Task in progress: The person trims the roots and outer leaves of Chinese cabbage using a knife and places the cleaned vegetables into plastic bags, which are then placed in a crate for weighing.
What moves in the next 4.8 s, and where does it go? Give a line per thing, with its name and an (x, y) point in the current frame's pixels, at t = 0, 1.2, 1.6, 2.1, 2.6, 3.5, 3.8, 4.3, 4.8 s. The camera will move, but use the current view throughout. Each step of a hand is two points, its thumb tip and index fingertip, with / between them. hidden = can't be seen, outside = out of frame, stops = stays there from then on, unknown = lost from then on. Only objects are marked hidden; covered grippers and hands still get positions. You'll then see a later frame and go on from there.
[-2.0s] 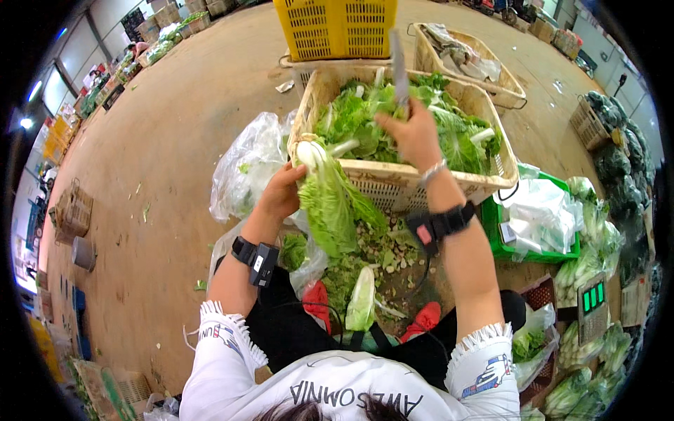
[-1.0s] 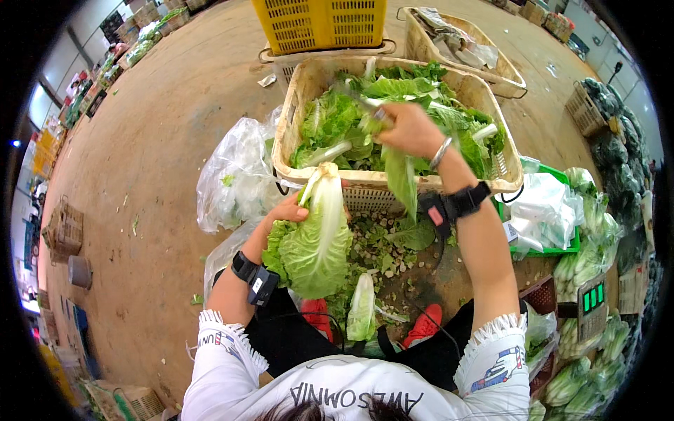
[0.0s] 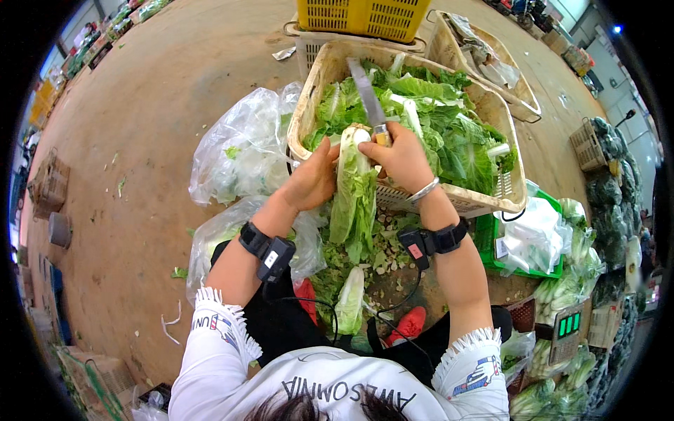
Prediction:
knife with yellow handle: (371, 105) (387, 51) (355, 94) (348, 111) (391, 82) (398, 128) (393, 171) (456, 241) (413, 255)
Chinese cabbage: (354, 192) (331, 189) (320, 191) (336, 202) (331, 191) (324, 179) (323, 203) (347, 287) (361, 293)
left hand: (329, 136)/(360, 141) (311, 128)/(348, 133) (319, 130)/(351, 135) (329, 139)/(350, 145) (337, 149)/(350, 145) (342, 166)/(333, 140) (312, 134)/(345, 150) (370, 255)/(366, 251) (380, 285)/(370, 265)
right hand: (363, 145)/(375, 140) (396, 86)/(415, 76) (340, 136)/(356, 137) (356, 160)/(368, 150) (388, 99)/(400, 82) (406, 154)/(416, 151) (393, 179)/(393, 189) (439, 263)/(443, 263) (410, 276)/(414, 275)

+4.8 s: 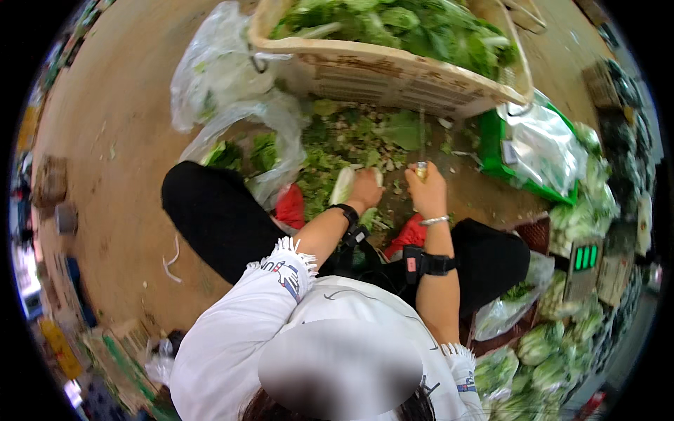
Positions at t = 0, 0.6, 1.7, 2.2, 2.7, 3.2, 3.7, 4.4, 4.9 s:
knife with yellow handle: (422, 151) (444, 135) (421, 130) (450, 41) (413, 55) (407, 41) outside (393, 32) (410, 14)
Chinese cabbage: hidden (229, 179) (232, 177) (229, 20) (372, 147) (366, 150) (304, 95) (366, 110) (334, 123)
left hand: (389, 191)/(379, 170) (213, 166)/(225, 160) (215, 173)/(205, 174) (188, 27)/outside (398, 121)/(411, 82) (366, 122)/(382, 78) (295, 33)/(313, 18) (352, 39)/(347, 35) (302, 46)/(328, 48)
right hand: (419, 175)/(424, 175) (426, 156)/(430, 160) (408, 146)/(415, 146) (402, 79)/(415, 77) (397, 98)/(404, 77) (403, 79)/(405, 79) outside (385, 60)/(375, 59) (372, 25)/(378, 24)

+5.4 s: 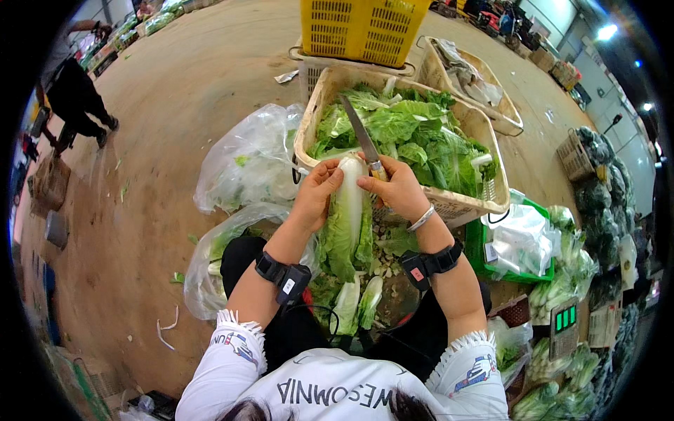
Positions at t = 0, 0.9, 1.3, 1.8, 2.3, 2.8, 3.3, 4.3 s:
knife with yellow handle: (364, 142) (392, 95) (343, 124) (347, 104) (336, 164) (401, 148) (382, 135) (386, 153)
Chinese cabbage: (349, 216) (332, 215) (323, 218) (321, 205) (333, 203) (339, 183) (350, 203) (363, 213)
left hand: (336, 167)/(343, 161) (328, 171)/(342, 155) (329, 177)/(344, 169) (335, 173)/(337, 156) (355, 189)/(350, 172) (356, 175)/(346, 149) (312, 139)/(346, 149) (353, 175)/(361, 176)
right hand: (359, 180)/(360, 162) (373, 110)/(386, 99) (360, 164)/(360, 158) (366, 138)/(369, 121) (366, 175)/(370, 165) (410, 157)/(418, 157) (366, 172)/(367, 163) (376, 183)/(371, 177)

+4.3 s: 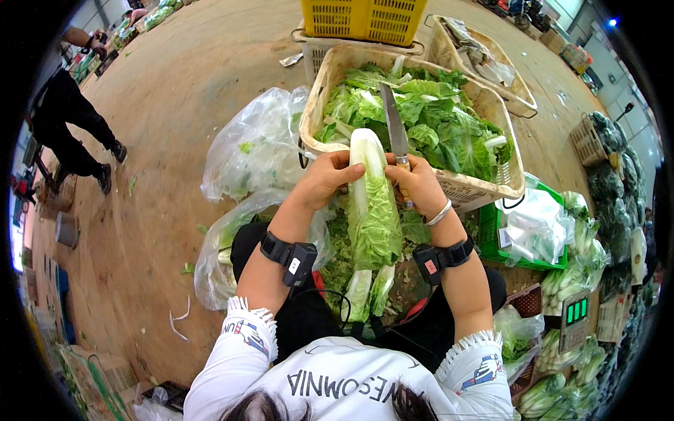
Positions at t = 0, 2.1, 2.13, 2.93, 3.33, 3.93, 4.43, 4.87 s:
knife with yellow handle: (397, 137) (409, 64) (406, 52) (422, 149) (461, 169) (520, 229) (530, 219) (506, 212)
Chinese cabbage: (373, 200) (324, 179) (326, 179) (356, 197) (351, 218) (360, 290) stops
left hand: (362, 161)/(371, 161) (292, 129)/(323, 121) (294, 130)/(327, 122) (337, 145)/(362, 145) (359, 174)/(368, 175) (381, 275)/(371, 251) (186, 265)/(198, 270) (234, 259)/(236, 262)
right hand: (387, 168)/(382, 162) (398, 77)/(418, 58) (399, 76)/(418, 58) (405, 183)/(406, 179) (444, 195)/(443, 192) (497, 244)/(497, 239) (505, 236)/(506, 238) (484, 222)/(484, 211)

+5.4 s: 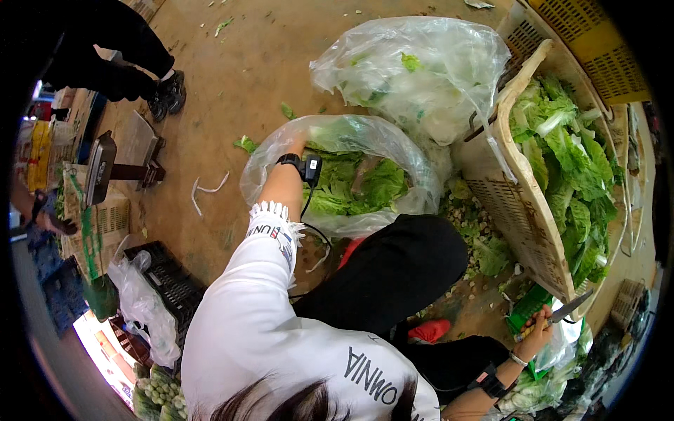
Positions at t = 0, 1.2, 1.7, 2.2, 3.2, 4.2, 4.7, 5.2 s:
knife with yellow handle: (560, 313) (582, 347) (531, 318) (563, 292) (529, 291) (551, 257) (564, 247) (553, 212)
Chinese cabbage: (332, 142) (530, 313) (491, 311) (480, 310) (474, 303) (500, 278) (513, 237) (514, 228)
left hand: (310, 135)/(310, 132) (534, 344)/(628, 296) (506, 313)/(534, 285) (516, 296)/(526, 269) (482, 309)/(507, 283) (524, 275)/(534, 255) (543, 254)/(552, 216) (544, 242)/(555, 218)
right hand: (544, 313)/(544, 308) (545, 358)/(557, 342) (522, 327)/(535, 310) (525, 321)/(526, 303) (504, 309)/(516, 294) (514, 277)/(524, 262) (553, 271)/(564, 268) (556, 241)/(565, 245)

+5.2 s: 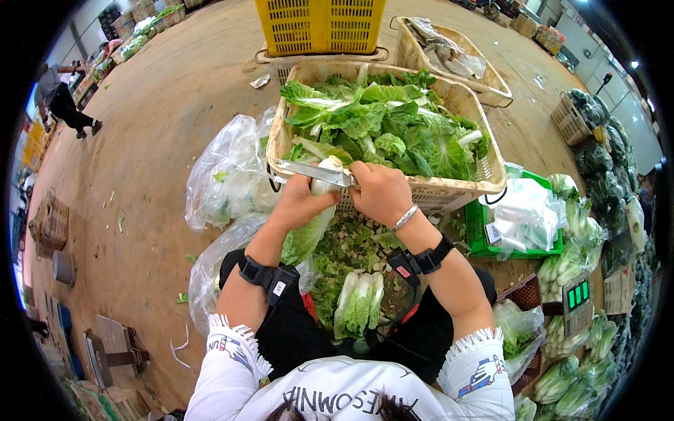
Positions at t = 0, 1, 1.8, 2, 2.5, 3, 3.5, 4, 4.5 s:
knife with yellow handle: (324, 175) (417, 185) (501, 235) (503, 240) (513, 211) (498, 204) (481, 196) (495, 208) (474, 202)
Chinese cabbage: (313, 210) (292, 227) (394, 305) (385, 309) (393, 304) stops
Chinese cabbage: hidden hidden hidden hidden (238, 283) (238, 283) (238, 278) (239, 280) (279, 273)
left hand: (340, 194)/(336, 174) (285, 160)/(322, 157) (406, 293)/(399, 265) (395, 299)/(401, 278) (187, 260)/(200, 242) (235, 287)/(232, 287) (235, 285)/(231, 286) (237, 283)/(225, 271) (238, 230)/(215, 178)
right hand: (352, 183)/(361, 177) (396, 213)/(397, 204) (481, 255)/(478, 247) (486, 257)/(483, 249) (496, 233)/(495, 229) (483, 217)/(480, 209) (468, 212)/(466, 205) (476, 223)/(474, 215) (441, 226)/(441, 211)

